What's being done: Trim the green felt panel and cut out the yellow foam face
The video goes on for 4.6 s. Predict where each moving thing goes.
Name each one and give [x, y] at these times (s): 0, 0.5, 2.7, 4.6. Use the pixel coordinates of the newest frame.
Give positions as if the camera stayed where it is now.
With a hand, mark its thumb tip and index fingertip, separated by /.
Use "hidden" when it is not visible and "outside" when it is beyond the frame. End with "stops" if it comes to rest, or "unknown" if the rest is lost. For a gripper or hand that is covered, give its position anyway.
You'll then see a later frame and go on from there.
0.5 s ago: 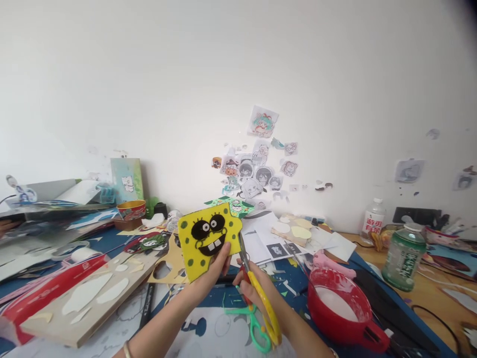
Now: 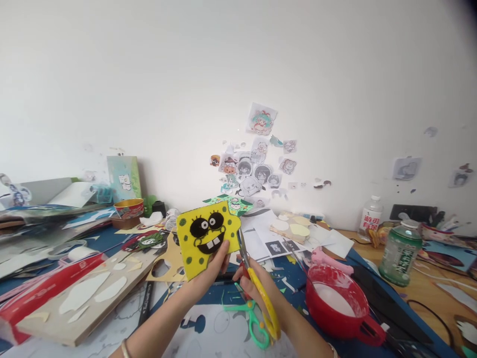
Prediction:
right hand: [248, 260]/[244, 256] [240, 260]/[235, 257] [236, 272]/[234, 269] [238, 272]/[235, 271]

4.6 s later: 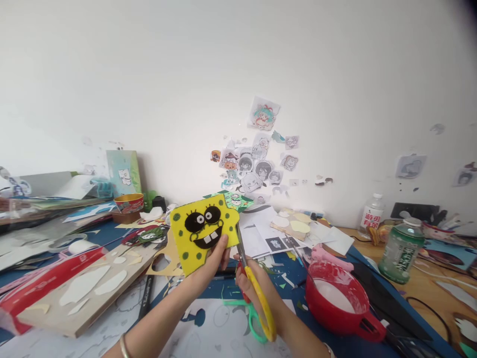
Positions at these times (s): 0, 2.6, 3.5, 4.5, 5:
yellow SpongeBob face cutout: [203, 231] [210, 235] [212, 235] [222, 243] [212, 235]
left hand: [228, 233]/[224, 266] [235, 237]/[227, 274] [236, 239]/[227, 275] [242, 247]/[231, 278] [235, 239]/[228, 274]
right hand: [238, 268]/[235, 266] [242, 272]/[233, 265] [242, 271]/[236, 264] [246, 267]/[238, 259] [241, 270]/[235, 254]

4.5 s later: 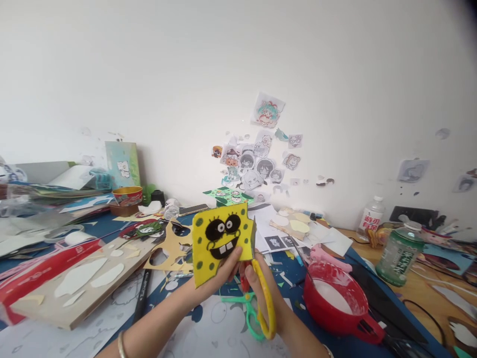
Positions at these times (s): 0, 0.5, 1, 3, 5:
yellow SpongeBob face cutout: [222, 240] [212, 231] [211, 232] [213, 230] [218, 235]
left hand: [242, 244]/[230, 276] [236, 236]/[227, 271] [236, 235]/[226, 270] [237, 237]/[223, 271] [243, 251]/[234, 279]

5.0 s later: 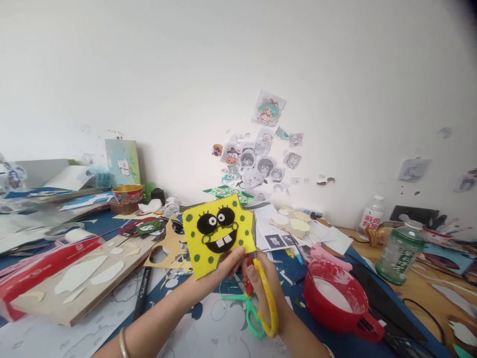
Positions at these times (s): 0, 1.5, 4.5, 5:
yellow SpongeBob face cutout: [218, 233] [233, 228] stops
yellow and red handled scissors: [258, 277] [272, 264] hidden [272, 260]
left hand: [243, 249]/[234, 277] [234, 237]/[230, 229] stops
right hand: [248, 263]/[240, 259] [269, 250]/[252, 240] unknown

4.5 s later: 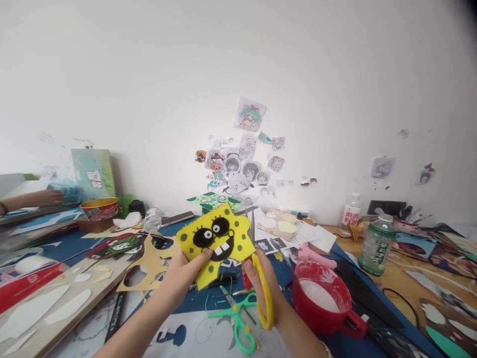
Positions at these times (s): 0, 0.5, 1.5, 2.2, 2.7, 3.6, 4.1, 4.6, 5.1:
yellow SpongeBob face cutout: [215, 241] [215, 239] [221, 246] [224, 249] [224, 249] [225, 250] [223, 244] [223, 244] [226, 249]
left hand: [215, 246]/[209, 239] [215, 247]/[210, 239] [225, 251]/[216, 245] [228, 253]/[221, 247] [227, 253]/[220, 248] [228, 253]/[226, 248] [226, 251]/[221, 247] [226, 251]/[223, 246] [231, 254]/[223, 246]

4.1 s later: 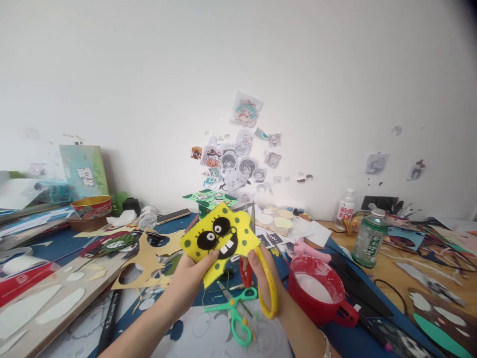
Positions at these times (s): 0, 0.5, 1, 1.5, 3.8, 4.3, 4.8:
yellow SpongeBob face cutout: [219, 241] [220, 240] [222, 245] [223, 246] [194, 218] [201, 222] [202, 223]
yellow and red handled scissors: [256, 264] [257, 264] [258, 265] [257, 265] [237, 274] [235, 278] [235, 279]
left hand: [222, 247]/[217, 243] [222, 247]/[219, 243] [227, 250]/[220, 242] [228, 252]/[221, 250] [204, 233]/[203, 232] [213, 237]/[210, 232] [214, 238]/[210, 231]

